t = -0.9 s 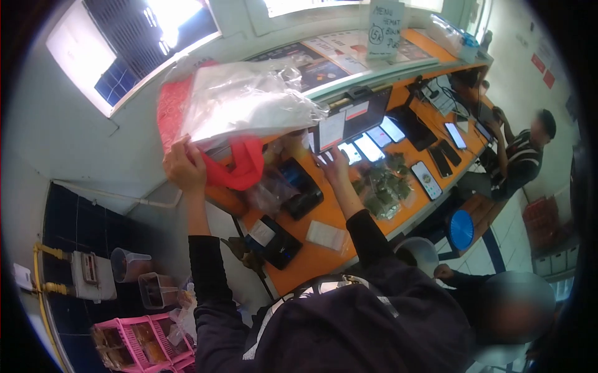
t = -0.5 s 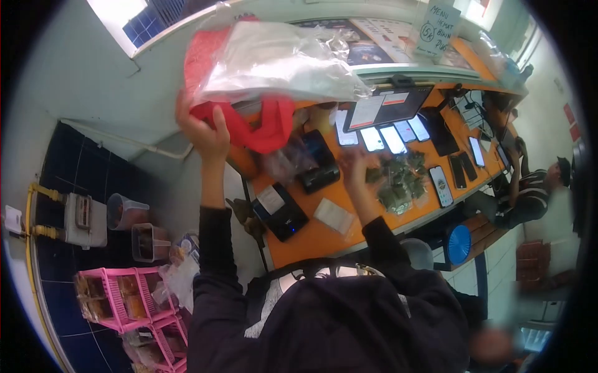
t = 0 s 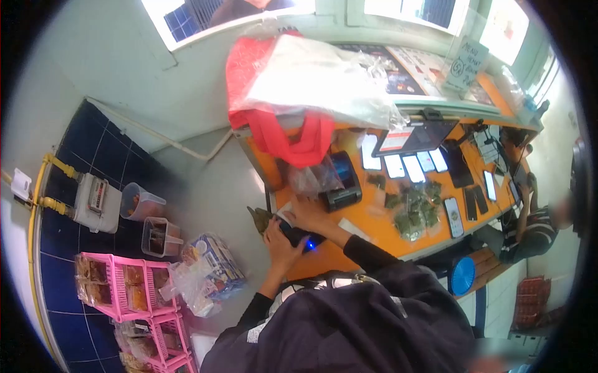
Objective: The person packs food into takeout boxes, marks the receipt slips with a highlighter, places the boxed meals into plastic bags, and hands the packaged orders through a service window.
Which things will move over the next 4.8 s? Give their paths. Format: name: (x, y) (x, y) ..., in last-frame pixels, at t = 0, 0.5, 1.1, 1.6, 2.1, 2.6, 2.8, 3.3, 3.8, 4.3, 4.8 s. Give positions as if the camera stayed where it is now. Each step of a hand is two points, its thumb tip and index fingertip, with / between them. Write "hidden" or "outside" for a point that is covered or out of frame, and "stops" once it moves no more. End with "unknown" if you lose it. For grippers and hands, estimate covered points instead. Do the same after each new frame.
white printed receipt slip: (286, 211) (310, 232) (372, 249) (373, 254) (291, 213) (233, 174) (211, 162) (211, 164) (284, 192) (413, 247) (425, 246)
left hand: (300, 237)/(276, 220) (308, 243)/(287, 222) (356, 255)/(354, 236) (369, 246)/(374, 237) (289, 207)/(288, 198) (238, 180)/(238, 174) (218, 168)/(217, 165) (222, 170)/(219, 167) (282, 199)/(269, 198) (398, 250)/(401, 247) (410, 255)/(415, 250)
right hand: (287, 212)/(292, 194) (320, 236)/(322, 214) (364, 245)/(376, 231) (415, 241)/(413, 236) (391, 154)/(388, 161) (295, 5)/(288, 13) outside/(247, 6) (235, 18)/(232, 23) (397, 209)/(394, 214) (460, 257)/(460, 256) (456, 217)/(474, 208)

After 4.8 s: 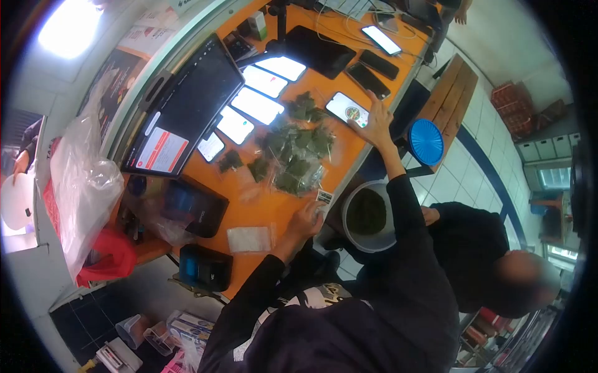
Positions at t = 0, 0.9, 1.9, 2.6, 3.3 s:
white printed receipt slip: (322, 202) (321, 199) (321, 197) (318, 196) (239, 359)
left hand: (321, 212)/(323, 202) (319, 212)/(322, 202) (318, 211)/(319, 199) (317, 212)/(319, 199) (244, 359)/(238, 358)
right hand: (351, 120)/(369, 91) (266, 74)/(258, 73) (276, 75)/(266, 75) (257, 124)/(255, 127) (196, 372)/outside

